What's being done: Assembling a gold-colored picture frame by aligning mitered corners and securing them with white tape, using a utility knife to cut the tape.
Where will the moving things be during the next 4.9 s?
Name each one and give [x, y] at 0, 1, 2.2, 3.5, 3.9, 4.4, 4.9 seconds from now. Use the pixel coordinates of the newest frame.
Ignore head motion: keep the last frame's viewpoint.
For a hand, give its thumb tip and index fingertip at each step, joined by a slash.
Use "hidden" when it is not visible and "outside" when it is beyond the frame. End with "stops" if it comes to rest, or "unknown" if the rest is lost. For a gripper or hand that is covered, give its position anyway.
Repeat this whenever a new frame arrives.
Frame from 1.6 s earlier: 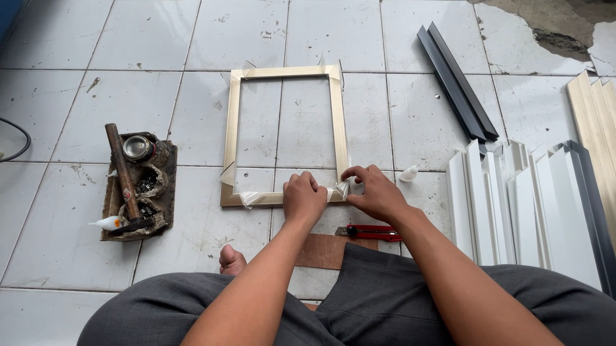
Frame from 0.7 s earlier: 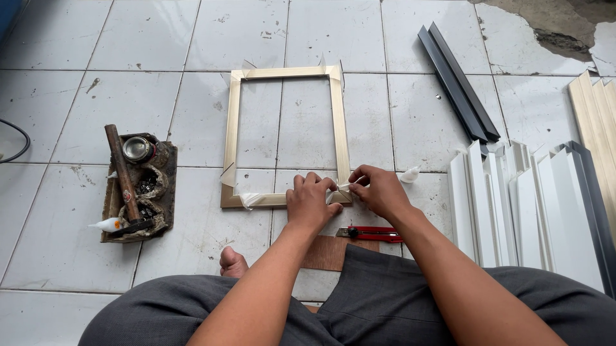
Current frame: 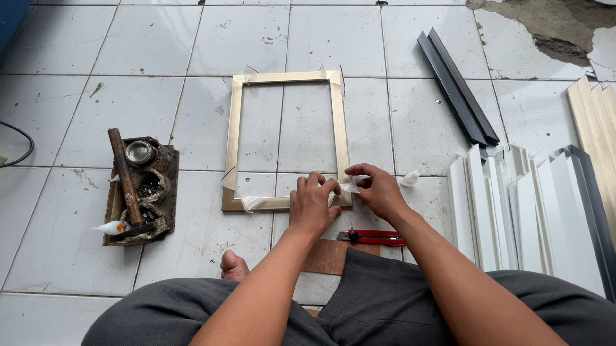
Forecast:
left hand: [335, 208]/[334, 195] [336, 207]/[329, 190] [339, 203]/[335, 192] [341, 203]/[350, 186] stops
right hand: [350, 191]/[347, 173] [362, 186]/[370, 181] [350, 186]/[354, 200] [350, 192]/[356, 205] [349, 195]/[358, 207] [360, 203]/[353, 212] [359, 197]/[359, 217]

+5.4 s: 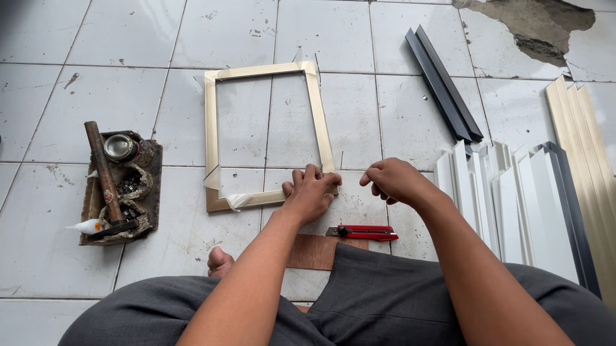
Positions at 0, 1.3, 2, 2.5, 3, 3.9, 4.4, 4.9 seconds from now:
gold picture frame: [268, 136] [243, 141] [242, 140] [241, 140] [242, 141] [255, 135] [257, 134] [261, 129]
red utility knife: [364, 232] [328, 207] [326, 208] [325, 208] [326, 209] [355, 221] stops
small white glue bottle: [399, 174] [399, 174] [399, 174] [399, 174] [399, 174] [399, 174] [401, 161] [360, 182]
left hand: [329, 195]/[338, 183] [319, 178]/[323, 166] [320, 178]/[323, 168] [320, 178]/[324, 168] [320, 179]/[323, 168] [325, 182]/[331, 173] stops
right hand: [374, 178]/[366, 189] [327, 198]/[332, 202] [323, 197]/[329, 205] [323, 197]/[329, 206] [321, 199]/[328, 208] [409, 175]/[415, 162] [392, 168]/[393, 160] [359, 191]/[358, 181]

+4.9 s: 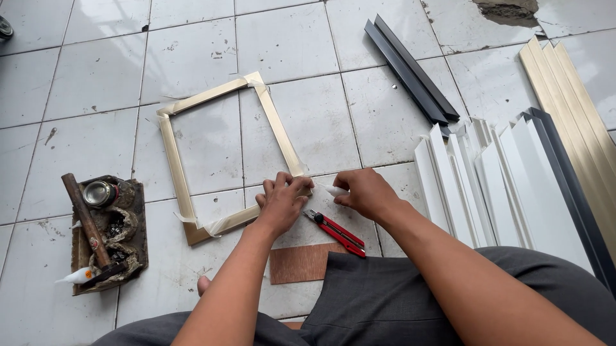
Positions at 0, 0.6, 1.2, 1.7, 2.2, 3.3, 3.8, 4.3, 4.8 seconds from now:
small white glue bottle: [338, 191] [334, 196] [333, 197] [332, 196] [331, 198] [331, 198] [330, 198] [355, 174] [378, 169]
right hand: [340, 200]/[337, 190] [343, 203]/[342, 196] [341, 204]/[340, 197] [338, 203]/[339, 198] [336, 204]/[339, 200] [336, 205]/[339, 200] [335, 204]/[339, 201] [356, 185]/[357, 175] [376, 180]/[378, 164]

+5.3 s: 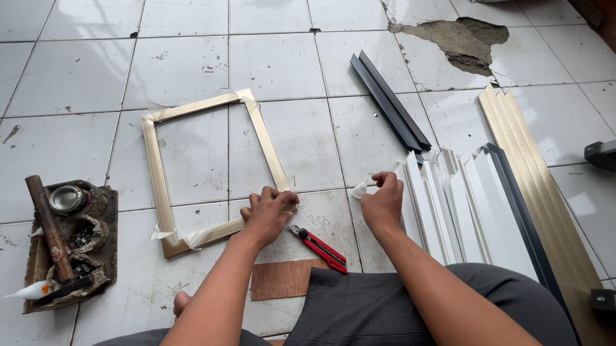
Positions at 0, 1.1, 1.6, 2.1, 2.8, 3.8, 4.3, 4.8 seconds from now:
gold picture frame: [216, 172] [217, 171] [219, 167] [218, 165] [202, 185] [225, 169] [243, 194] [238, 195]
left hand: [289, 213]/[297, 202] [289, 217]/[296, 204] [292, 216]/[295, 206] [301, 210]/[294, 208] [258, 239]/[253, 267] [241, 222]/[252, 205] [259, 281]/[262, 236] [264, 238]/[230, 242]
right hand: [371, 200]/[376, 179] [318, 216]/[308, 206] [324, 216]/[319, 204] [321, 216]/[316, 208] [315, 210]/[327, 244] [313, 207]/[315, 207] [317, 201]/[294, 223] [299, 219]/[292, 224]

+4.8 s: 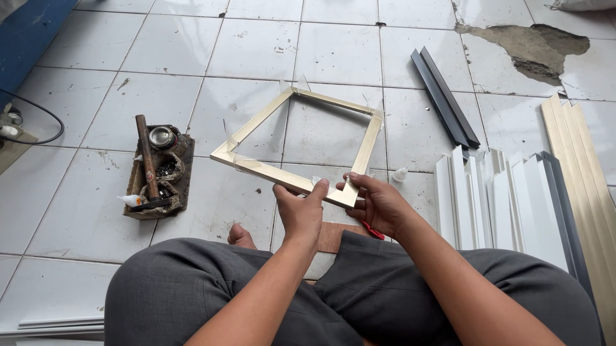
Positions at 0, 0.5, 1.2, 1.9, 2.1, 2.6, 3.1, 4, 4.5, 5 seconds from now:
gold picture frame: [306, 144] [384, 69] [442, 81] [443, 100] [446, 104] [436, 115] [473, 146] [451, 190] [452, 197] [452, 198]
small white glue bottle: [399, 175] [399, 175] [399, 175] [399, 175] [399, 175] [400, 172] [401, 169] [358, 176] stops
left hand: [323, 182]/[292, 185] [321, 153]/[296, 127] [320, 150]/[301, 119] [327, 174]/[322, 117] [337, 186]/[337, 150] [337, 179]/[328, 164] [341, 186]/[337, 166] stops
right hand: [354, 172]/[347, 178] [352, 172]/[351, 163] [340, 180]/[344, 167] [343, 183]/[345, 170] [340, 185]/[342, 173] [397, 169]/[397, 146] [398, 176]/[409, 158] [358, 188]/[355, 183] [356, 187]/[354, 180] [357, 187]/[353, 178]

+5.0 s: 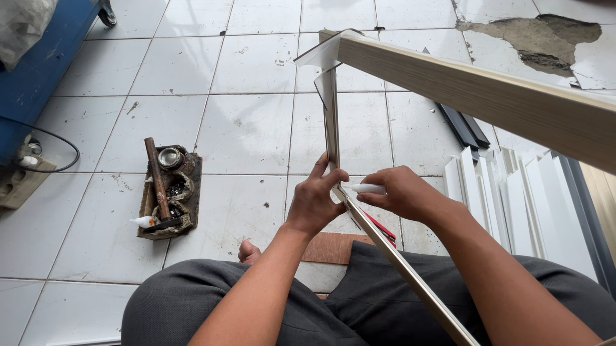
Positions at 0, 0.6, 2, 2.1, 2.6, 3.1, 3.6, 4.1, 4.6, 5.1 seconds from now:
gold picture frame: [467, 207] [468, 207] [467, 207] [469, 207] [488, 177] [471, 144] [463, 139] [419, 79] [403, 66] [367, 102]
small white glue bottle: [368, 188] [366, 188] [365, 187] [368, 186] [418, 168] [413, 183] [412, 182] hidden hidden hidden
left hand: [348, 198]/[346, 181] [347, 199]/[346, 181] [346, 199]/[343, 182] [346, 198]/[343, 181] [346, 195]/[343, 176] [343, 192]/[339, 174] [342, 191]/[337, 173] [343, 182]/[331, 165] [314, 141]/[294, 147] [324, 150]/[321, 155]
right hand: [365, 200]/[361, 191] [365, 200]/[359, 193] [361, 198]/[357, 193] [364, 197]/[361, 191] [413, 176]/[415, 166] [413, 192]/[409, 180] [420, 195]/[414, 173] [376, 200]/[372, 161] [412, 139]/[389, 144] [407, 145]/[388, 152]

